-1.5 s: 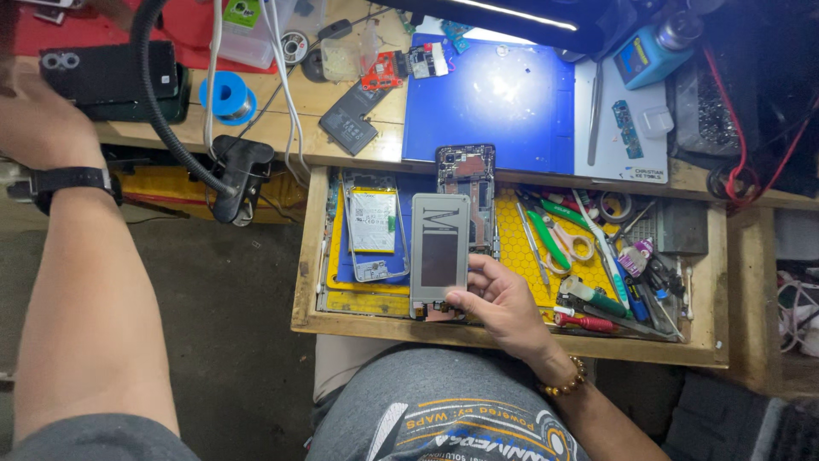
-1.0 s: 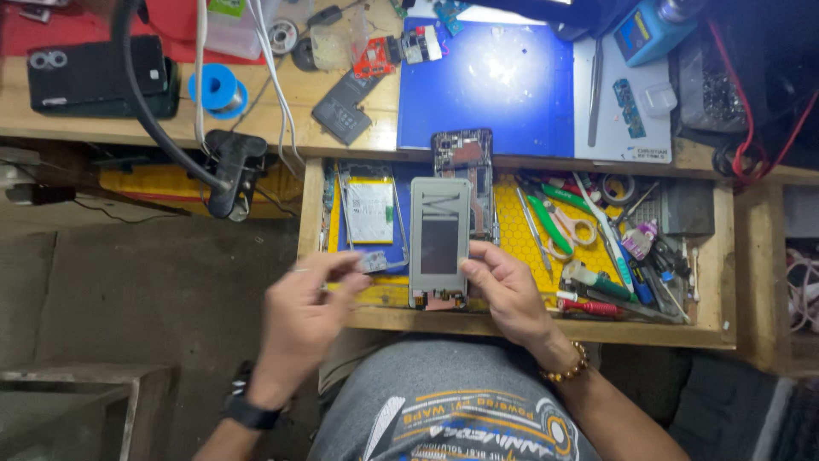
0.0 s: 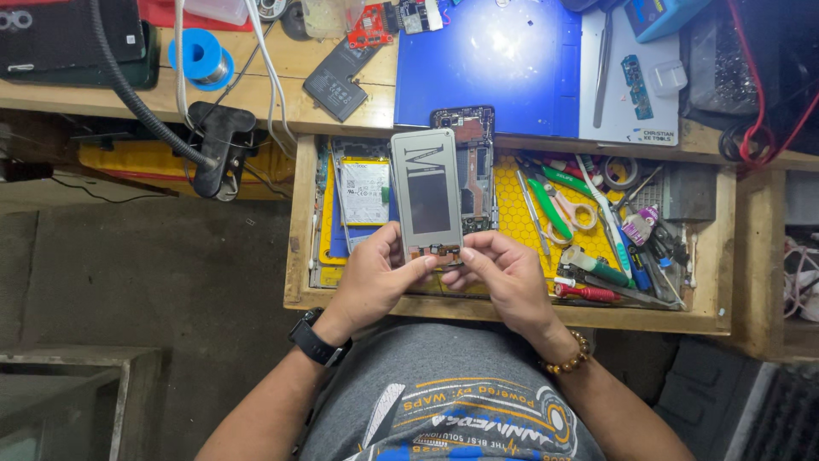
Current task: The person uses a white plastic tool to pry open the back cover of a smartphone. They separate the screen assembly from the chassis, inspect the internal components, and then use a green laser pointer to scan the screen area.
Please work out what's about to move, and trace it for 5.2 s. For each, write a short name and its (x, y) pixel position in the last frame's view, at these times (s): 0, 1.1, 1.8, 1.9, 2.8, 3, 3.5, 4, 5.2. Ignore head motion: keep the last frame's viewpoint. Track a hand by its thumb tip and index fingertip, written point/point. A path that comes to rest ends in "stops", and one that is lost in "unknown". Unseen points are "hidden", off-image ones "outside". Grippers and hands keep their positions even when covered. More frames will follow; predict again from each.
gray phone screen panel marked M: (427, 197) (412, 203) (161, 247) (153, 215) hidden hidden hidden hidden hidden
smartphone chassis: (472, 166) (472, 166) (472, 166) (472, 166) (472, 166) (472, 166) (459, 189) (445, 198) (417, 185)
left hand: (430, 259)/(430, 239) (412, 266)/(413, 255) (184, 281)/(178, 267) (179, 244)/(169, 231) (96, 169)/(97, 177) (115, 184)/(99, 175) (364, 273)/(358, 241) (396, 145)/(483, 161) (408, 128)/(470, 134)
right hand: (469, 252)/(458, 244) (464, 254)/(450, 244) (451, 270)/(442, 258) (449, 267)/(440, 257) (417, 304)/(410, 293) (488, 239)/(485, 229) (490, 209)/(489, 196) (473, 263)/(483, 229) (507, 279)/(540, 301)

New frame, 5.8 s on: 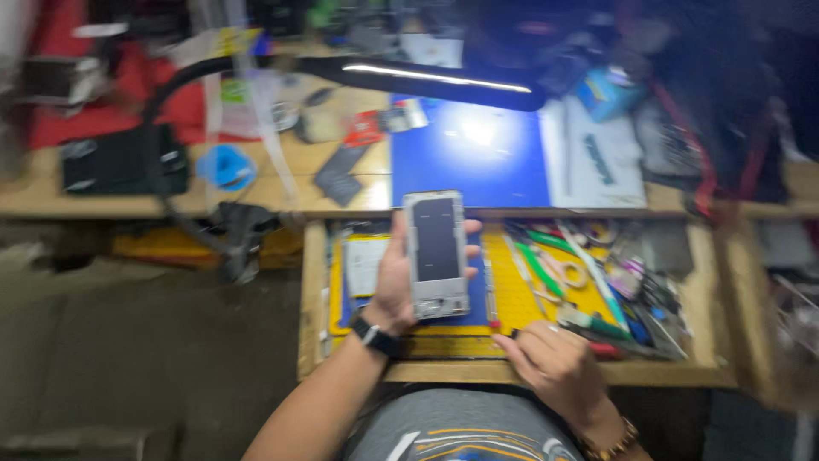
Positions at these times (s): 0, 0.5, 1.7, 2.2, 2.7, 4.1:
smartphone chassis: (436, 254) (436, 251) (434, 252) (423, 255) (425, 267) (425, 250)
left hand: (395, 212)/(456, 205) (394, 209)/(456, 202) (395, 213)/(450, 209) (392, 210)/(447, 205) (396, 210)/(448, 205) (377, 206)/(441, 199)
right hand: (497, 343)/(521, 354) (497, 337)/(521, 347) outside outside outside (503, 333)/(502, 299)

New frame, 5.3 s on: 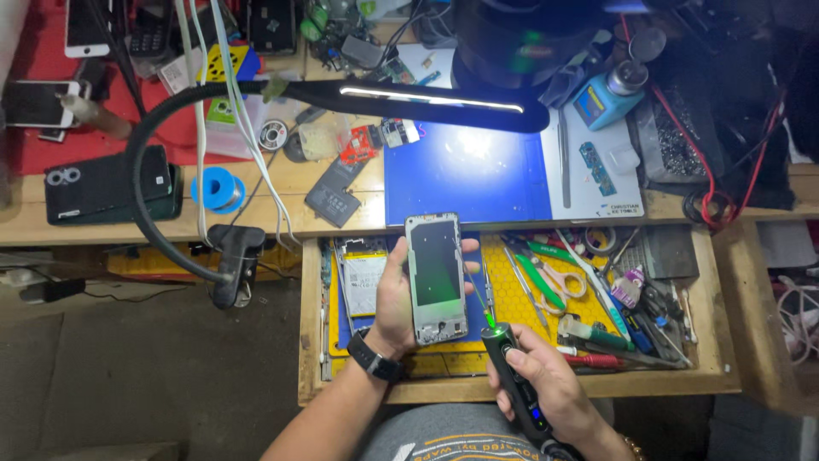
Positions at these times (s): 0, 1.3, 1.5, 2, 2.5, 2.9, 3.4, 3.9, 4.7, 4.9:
smartphone chassis: (436, 278) (447, 292) (448, 293) (449, 297) (451, 299) (450, 296) (453, 299) (454, 298) (453, 305) (453, 306)
black rotary tool with green light: (514, 378) (501, 366) (499, 366) (497, 368) (493, 368) (493, 369) (494, 368) (497, 367) (514, 367) (513, 367)
left hand: (401, 236)/(457, 229) (414, 238)/(456, 221) (416, 239)/(458, 222) (420, 242)/(461, 227) (424, 242)/(465, 229) (423, 240)/(465, 227) (427, 243)/(469, 230) (431, 243)/(466, 227) (437, 244)/(475, 235) (438, 244)/(476, 235)
right hand: (515, 350)/(491, 342) (500, 337)/(483, 328) (498, 337)/(481, 327) (494, 339)/(477, 329) (488, 340)/(474, 331) (489, 342)/(475, 332) (489, 341)/(475, 332) (492, 340)/(480, 333) (504, 345)/(498, 335) (502, 349)/(496, 337)

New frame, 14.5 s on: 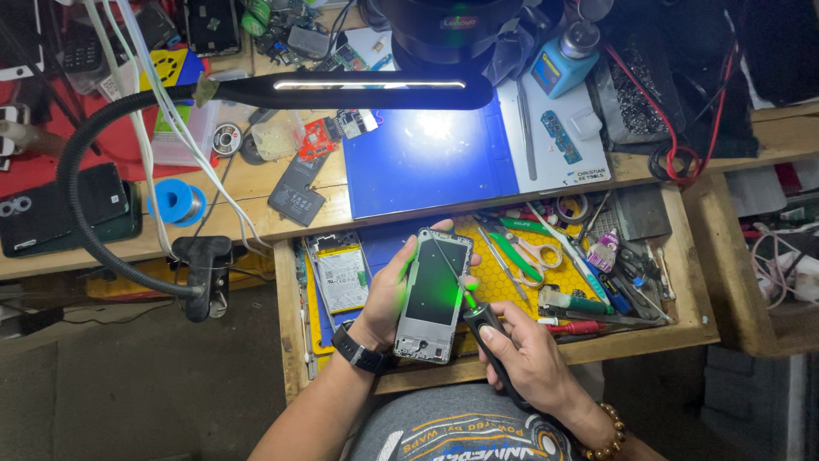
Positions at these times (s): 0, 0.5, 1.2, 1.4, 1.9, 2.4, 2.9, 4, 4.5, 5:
black rotary tool with green light: (495, 347) (496, 346) (494, 349) (494, 347) (496, 346) (497, 347) (498, 346) (521, 340) stops
right hand: (486, 329)/(475, 321) (486, 328)/(475, 319) (483, 330)/(473, 321) (484, 330)/(474, 320) (485, 330)/(475, 322) (485, 330)/(475, 324) (487, 329)/(477, 321) (508, 327)/(497, 314) stops

